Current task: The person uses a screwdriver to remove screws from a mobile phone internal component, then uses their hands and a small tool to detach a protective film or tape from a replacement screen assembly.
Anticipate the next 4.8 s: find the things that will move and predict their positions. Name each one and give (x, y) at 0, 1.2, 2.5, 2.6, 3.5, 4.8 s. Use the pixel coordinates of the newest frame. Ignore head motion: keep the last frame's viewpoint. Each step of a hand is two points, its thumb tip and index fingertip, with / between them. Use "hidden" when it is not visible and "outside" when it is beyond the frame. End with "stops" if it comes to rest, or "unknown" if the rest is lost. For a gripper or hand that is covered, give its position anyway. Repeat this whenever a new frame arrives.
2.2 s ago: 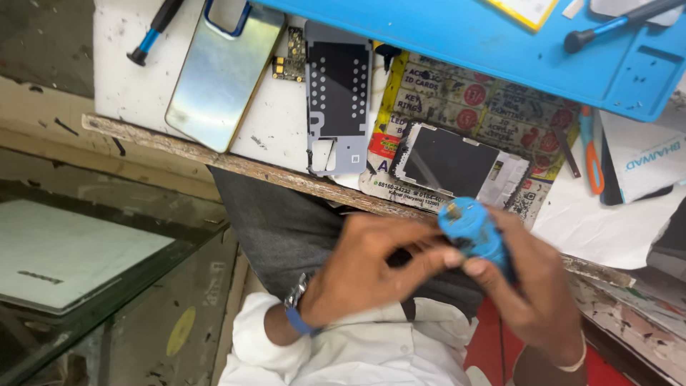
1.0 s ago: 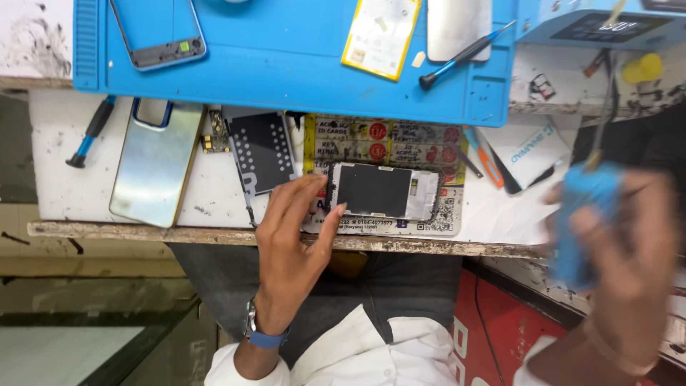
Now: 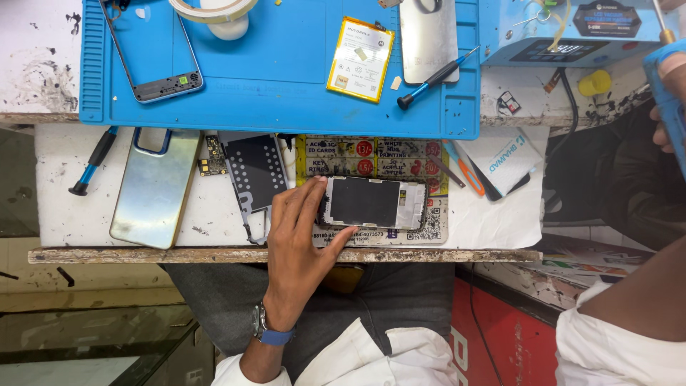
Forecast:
blue electric rotary tool with metal tip: (670, 99) (587, 192) (406, 277) (404, 291) (398, 324) (402, 230)
grey inner phone cover with dotted black film: (255, 180) (278, 184) (249, 185) stops
left hand: (355, 228)/(323, 181) (337, 226)/(341, 211) (351, 236)/(359, 216) (362, 232)/(379, 220) (363, 258)/(378, 248) (316, 251)/(288, 207)
right hand: (648, 78)/(634, 105) (584, 184)/(581, 163) (405, 272)/(392, 253) (401, 282)/(385, 266) (401, 313)/(385, 300) (396, 241)/(396, 211)

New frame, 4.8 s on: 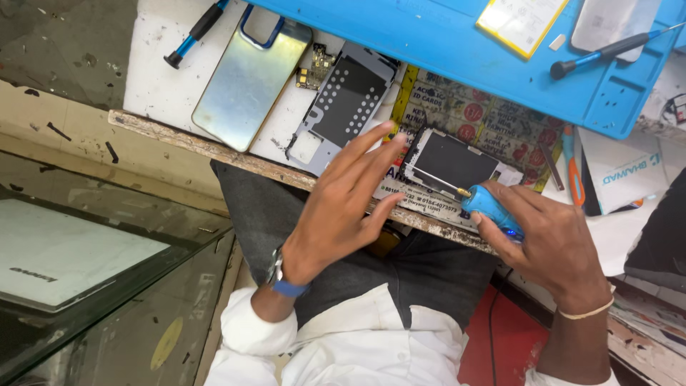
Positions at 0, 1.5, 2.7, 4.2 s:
blue electric rotary tool with metal tip: (490, 209) (503, 196) (500, 190) (531, 284)
left hand: (400, 199)/(396, 141) (427, 180)/(425, 109) (422, 178)/(419, 117) (436, 166)/(435, 127)
right hand: (478, 219)/(489, 187) (490, 201)/(500, 173) (485, 193)/(500, 165) (521, 275)/(534, 254)

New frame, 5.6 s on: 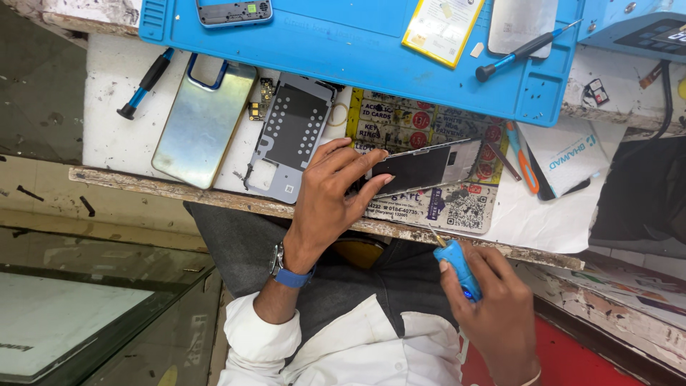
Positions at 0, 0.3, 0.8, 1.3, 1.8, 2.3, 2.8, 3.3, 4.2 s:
blue electric rotary tool with metal tip: (458, 268) (450, 268) (430, 271) (495, 260) (512, 266) (492, 270) (489, 268) (481, 275) (471, 274)
silver and black phone screen frame: (421, 170) (421, 169) (418, 168) (418, 164) (424, 162) (401, 166) (389, 162) stops
left hand: (389, 178)/(383, 151) (387, 180)/(381, 151) (386, 179)/(379, 149) (387, 176)/(381, 147) (383, 162)/(378, 127) (378, 113)/(380, 121) (362, 105)/(383, 101) (373, 107)/(392, 105) (356, 105)/(371, 100)
right hand: (448, 266)/(461, 249) (440, 266)/(451, 248) (420, 271)/(432, 247) (483, 252)/(501, 235) (501, 262)/(510, 244) (479, 267)/(489, 243) (475, 266)/(486, 245) (468, 271)/(480, 252) (460, 272)/(472, 251)

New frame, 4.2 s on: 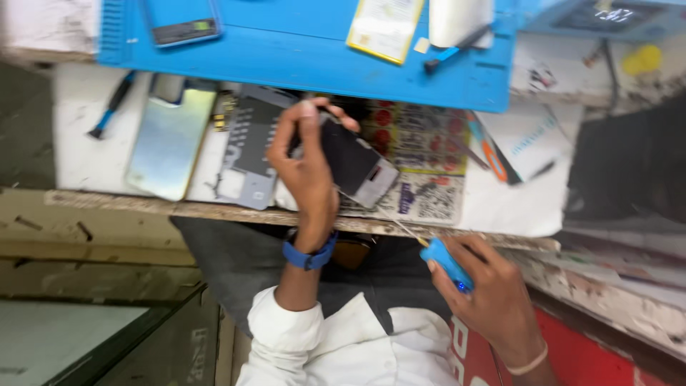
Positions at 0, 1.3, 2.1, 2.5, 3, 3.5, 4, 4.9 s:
blue electric rotary tool with metal tip: (446, 263) (476, 243) (487, 252) (483, 240) (478, 228) (475, 223) (465, 224) (472, 233)
silver and black phone screen frame: (352, 161) (352, 161) (372, 150) (382, 145) (372, 152) stops
left hand: (310, 108)/(326, 103) (319, 113)/(331, 106) (398, 157)/(443, 84) (367, 173)/(382, 95) (347, 181)/(338, 147) (344, 178)/(338, 149) (345, 178)/(339, 147) (343, 178)/(333, 147)
right hand: (435, 262)/(445, 240) (461, 237)/(471, 218) (482, 246)/(478, 231) (470, 235)/(475, 216) (464, 223)/(472, 204) (463, 215)/(473, 196) (454, 221)/(463, 206) (463, 230)/(469, 213)

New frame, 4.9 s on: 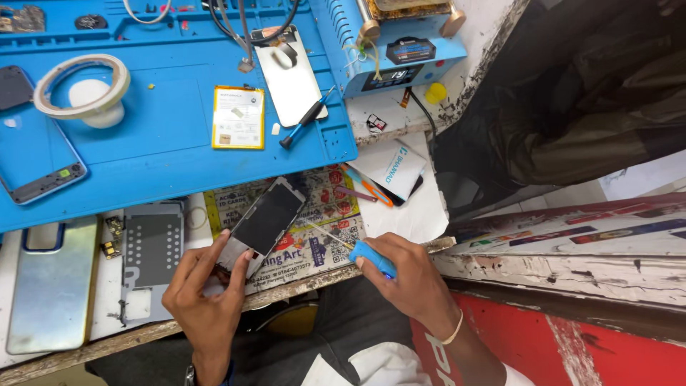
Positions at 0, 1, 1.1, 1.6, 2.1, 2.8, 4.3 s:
blue electric rotary tool with metal tip: (371, 258) (363, 262) (359, 259) (352, 269) (347, 278) (337, 293) (340, 284)
right hand: (362, 259)/(363, 242) (351, 259)/(353, 241) (348, 259)/(352, 240) (340, 269)/(343, 248) (335, 279)/(338, 258) (325, 297)/(332, 275) (329, 288)/(332, 267)

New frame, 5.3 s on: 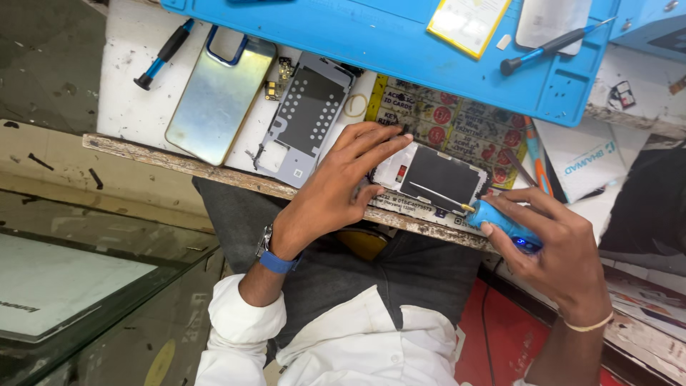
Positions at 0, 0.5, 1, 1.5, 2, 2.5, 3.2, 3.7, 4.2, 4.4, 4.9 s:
blue electric rotary tool with metal tip: (502, 225) (488, 231) (483, 233) (467, 222) (464, 212) (466, 209) (467, 208) (468, 206) (468, 201) (469, 201) (468, 195)
left hand: (382, 194)/(411, 136) (379, 188)/(402, 120) (381, 191)/(401, 122) (383, 192)/(397, 120) (385, 194)/(396, 123) (386, 194)/(396, 123) (387, 194)/(396, 126) (388, 194)/(396, 126) (389, 194)/(396, 125) (389, 196)/(396, 123) (387, 200)/(393, 116)
right hand: (488, 225)/(490, 198) (473, 231)/(474, 208) (468, 232)/(471, 208) (454, 224)/(456, 199) (450, 213)/(453, 186) (451, 213)/(455, 186) (452, 212)/(456, 187) (451, 208)/(457, 184) (454, 203)/(460, 180) (454, 201)/(459, 177) (454, 192)/(457, 170)

